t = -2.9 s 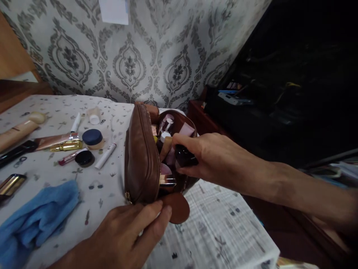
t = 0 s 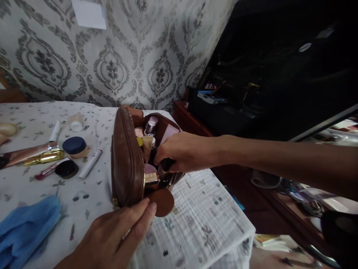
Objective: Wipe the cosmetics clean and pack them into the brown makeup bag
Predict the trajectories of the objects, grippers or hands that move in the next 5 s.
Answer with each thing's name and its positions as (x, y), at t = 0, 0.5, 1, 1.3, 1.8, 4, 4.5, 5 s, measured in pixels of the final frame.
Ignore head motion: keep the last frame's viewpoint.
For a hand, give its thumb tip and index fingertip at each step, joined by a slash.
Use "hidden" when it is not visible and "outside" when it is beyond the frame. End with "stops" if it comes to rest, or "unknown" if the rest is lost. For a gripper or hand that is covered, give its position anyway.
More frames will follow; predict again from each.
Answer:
beige cosmetic tube: (147, 147) (147, 147) (147, 150) (154, 152) (152, 155) (153, 150) (154, 150) (155, 145)
left hand: (129, 230)/(153, 209) (131, 230)/(153, 208) (127, 228)/(152, 208) (128, 227)/(153, 208) (132, 230)/(153, 208) (126, 225)/(150, 207) (120, 229)/(146, 211) (121, 197)/(145, 181)
right hand: (170, 169)/(159, 169) (168, 166)/(158, 166) (151, 146)/(145, 143) (154, 140)/(154, 144) (155, 147)/(153, 147) (160, 141)/(159, 141) (161, 138)/(159, 140) (163, 197)/(157, 200)

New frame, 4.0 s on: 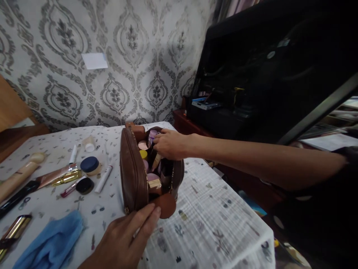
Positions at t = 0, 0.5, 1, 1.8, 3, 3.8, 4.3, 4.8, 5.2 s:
black cosmetic tube: (20, 196) (20, 196) (20, 196) (20, 196) hidden outside hidden outside outside
blue cleaning cloth: (54, 241) (54, 241) (54, 241) (54, 241) (54, 241) (66, 231) (96, 208) (80, 211) (67, 213)
left hand: (137, 229)/(157, 211) (132, 230)/(153, 215) (129, 202)/(149, 187) (90, 218)/(102, 200) unknown
right hand: (161, 152)/(161, 152) (160, 149)/(159, 151) (164, 199)/(160, 204) (148, 251)/(134, 262) (68, 250)/(69, 246) (73, 241)/(83, 228) (67, 263)/(75, 233) (68, 260)/(72, 228) (77, 242)/(89, 223)

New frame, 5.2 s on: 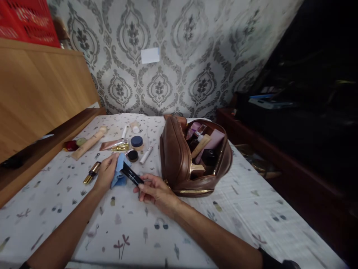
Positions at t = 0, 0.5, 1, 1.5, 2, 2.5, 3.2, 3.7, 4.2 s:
black cosmetic tube: (132, 176) (133, 177) (139, 175) (142, 173) (138, 160) (159, 169) (164, 163) (151, 167) (138, 170)
blue cleaning cloth: (119, 172) (118, 175) (122, 180) (128, 185) (132, 187) (127, 188) (130, 188) (129, 182) (122, 181)
right hand: (139, 185)/(140, 180) (137, 187)/(137, 181) (139, 189)/(136, 185) (139, 192)/(135, 188) (140, 186)/(138, 189) (140, 185)/(140, 179) stops

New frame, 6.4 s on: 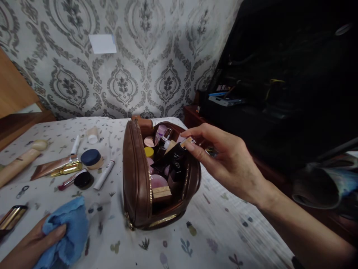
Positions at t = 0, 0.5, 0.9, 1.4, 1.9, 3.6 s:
black cosmetic tube: (172, 157) (168, 159) (166, 160) (166, 160) (165, 157) (169, 164)
right hand: (185, 142)/(181, 140) (177, 146)/(170, 144) (172, 143)/(169, 145) (173, 143)/(169, 145) (171, 134)/(176, 141) (176, 147)/(173, 151)

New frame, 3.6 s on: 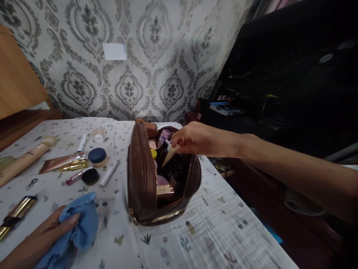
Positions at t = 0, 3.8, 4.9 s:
right hand: (180, 150)/(177, 153) (173, 155)/(170, 150) (173, 159)/(171, 160)

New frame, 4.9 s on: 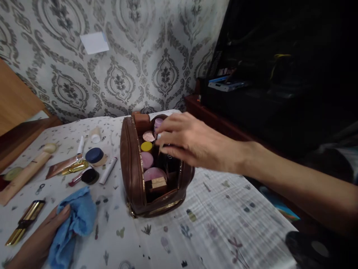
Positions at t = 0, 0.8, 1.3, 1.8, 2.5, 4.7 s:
blue cleaning cloth: (74, 222) (74, 225) (68, 230) (42, 200) (84, 141) (71, 205)
slim white tube: (81, 146) (81, 146) (81, 146) (81, 146) hidden (99, 213)
left hand: (77, 203)/(74, 207) (79, 203)/(76, 211) (74, 205)/(84, 213) (37, 178)/(47, 182) (84, 147)/(79, 146) (73, 201)/(80, 195)
right hand: (159, 150)/(160, 152) (166, 165)/(170, 171) outside (66, 246)/(75, 260) (67, 258)/(71, 259) (65, 255)/(74, 237)

